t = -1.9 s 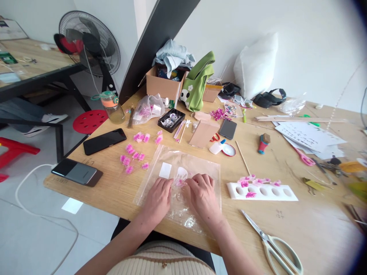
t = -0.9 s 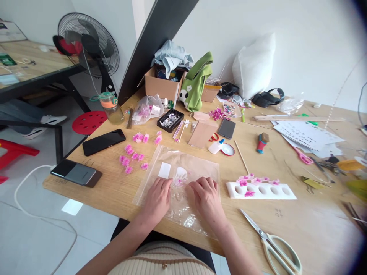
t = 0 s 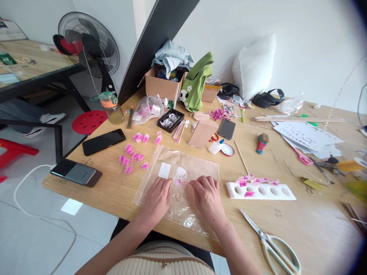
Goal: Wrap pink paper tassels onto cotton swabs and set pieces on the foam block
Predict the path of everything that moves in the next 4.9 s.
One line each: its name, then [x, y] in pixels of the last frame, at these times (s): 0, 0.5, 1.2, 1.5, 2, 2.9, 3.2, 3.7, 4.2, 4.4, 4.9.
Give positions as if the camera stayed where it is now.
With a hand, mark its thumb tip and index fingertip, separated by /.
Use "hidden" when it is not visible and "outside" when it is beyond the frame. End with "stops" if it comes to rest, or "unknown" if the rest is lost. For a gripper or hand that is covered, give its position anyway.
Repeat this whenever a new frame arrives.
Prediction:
left hand: [167, 188]/[175, 183] [167, 188]/[174, 182] [166, 188]/[174, 182] [166, 188]/[173, 179] [168, 187]/[172, 177] [166, 186]/[170, 175] [166, 187]/[169, 175] [159, 186]/[167, 177] [170, 203]/[166, 181] [172, 203]/[167, 181] [174, 205]/[166, 180]
right hand: [196, 186]/[190, 186] [191, 190]/[186, 190] [191, 190]/[186, 190] [199, 192]/[193, 191] [177, 189]/[174, 191] [173, 186]/[170, 190] [173, 186]/[171, 191] stops

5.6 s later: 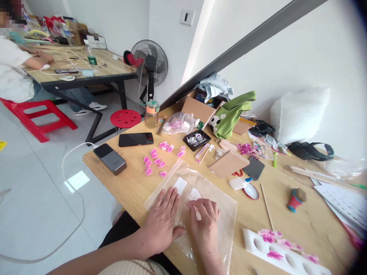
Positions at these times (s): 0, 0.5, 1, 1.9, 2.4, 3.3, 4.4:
pink paper tassel on thin stem: hidden [189, 204] [192, 204] [210, 207] [206, 223] [214, 270] [197, 244]
left hand: [185, 228]/[180, 196] [185, 227]/[180, 197] [185, 228]/[180, 196] [180, 226]/[180, 199] [181, 235]/[182, 238] outside [200, 265]/[192, 266]
right hand: [193, 204]/[189, 205] [196, 204]/[193, 205] [200, 201]/[198, 203] [226, 209]/[221, 213] [223, 234]/[220, 232] outside outside

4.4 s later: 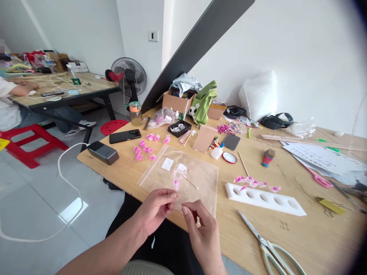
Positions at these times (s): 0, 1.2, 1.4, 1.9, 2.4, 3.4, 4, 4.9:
pink paper tassel on thin stem: [177, 185] [175, 171] [176, 169] [185, 162] [180, 158] [172, 171] stops
cotton swab: [191, 183] [191, 183] [191, 183] [191, 183] [191, 183] [191, 183] [185, 177] [179, 176]
left hand: [180, 196]/[176, 201] [176, 180]/[173, 187] [176, 178]/[174, 184] [187, 172]/[185, 174] [180, 166]/[178, 168] [161, 172]/[163, 177] stops
right hand: [184, 209]/[181, 209] [173, 185]/[169, 193] [173, 181]/[171, 189] [184, 172]/[179, 179] [183, 172]/[180, 178] [200, 187]/[196, 187] [189, 182]/[184, 182] [189, 178]/[181, 177]

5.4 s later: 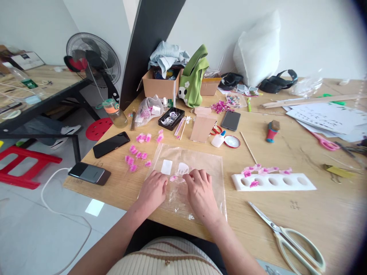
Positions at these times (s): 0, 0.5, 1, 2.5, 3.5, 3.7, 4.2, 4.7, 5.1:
pink paper tassel on thin stem: [173, 178] [173, 178] [173, 178] [173, 178] [173, 179] [173, 179] [170, 178] [169, 176] [174, 170]
cotton swab: [181, 178] [182, 180] [181, 180] [182, 178] [182, 180] [185, 178] [192, 181] [193, 184] [190, 184]
right hand: [193, 182]/[185, 183] [194, 183]/[185, 184] [192, 184]/[185, 184] [193, 182]/[186, 183] [194, 185]/[185, 184] [198, 184]/[190, 182] [202, 184]/[195, 184] [202, 187]/[195, 187] [199, 189]/[194, 190]

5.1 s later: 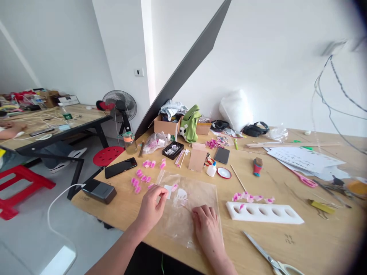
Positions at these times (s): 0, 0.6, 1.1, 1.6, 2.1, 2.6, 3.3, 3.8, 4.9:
pink paper tassel on thin stem: [175, 187] [187, 166] [189, 171] [193, 174] [192, 174] [191, 175] [191, 175] [193, 176] [192, 181]
left hand: [166, 193]/[167, 199] [187, 173]/[186, 173] [190, 179]/[189, 180] [193, 181]/[192, 184] [194, 182]/[193, 186] [194, 181]/[193, 185] stops
right hand: [196, 214]/[192, 215] [192, 182]/[191, 187] [191, 184]/[187, 184] [192, 183]/[188, 187] stops

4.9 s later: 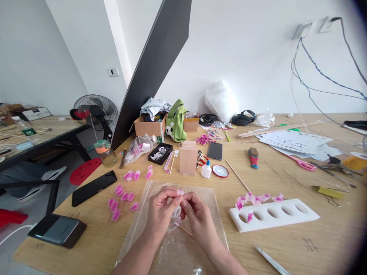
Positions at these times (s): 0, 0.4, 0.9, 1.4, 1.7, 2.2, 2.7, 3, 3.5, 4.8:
pink paper tassel on thin stem: [181, 193] [182, 197] [183, 203] [181, 201] [179, 198] [177, 192] [175, 185] [173, 183] [171, 182] [179, 186]
cotton swab: [185, 231] [185, 231] [185, 231] [185, 231] [185, 231] [185, 231] [185, 231] [183, 229] [183, 211] [186, 197]
left hand: [182, 197]/[180, 198] [181, 199]/[181, 201] [181, 203]/[185, 205] [181, 201]/[183, 204] [181, 200]/[180, 203] [181, 197]/[179, 201] [179, 193]/[177, 193] [177, 191]/[175, 190] [176, 190]/[174, 190] [182, 196]/[180, 197]
right hand: [182, 199]/[179, 205] [183, 200]/[180, 205] [184, 202]/[182, 208] [184, 203]/[181, 209] [183, 201]/[180, 208] [182, 200]/[180, 207] [185, 197]/[184, 201] [191, 227]/[190, 229] [194, 213]/[191, 219] [194, 201]/[191, 206]

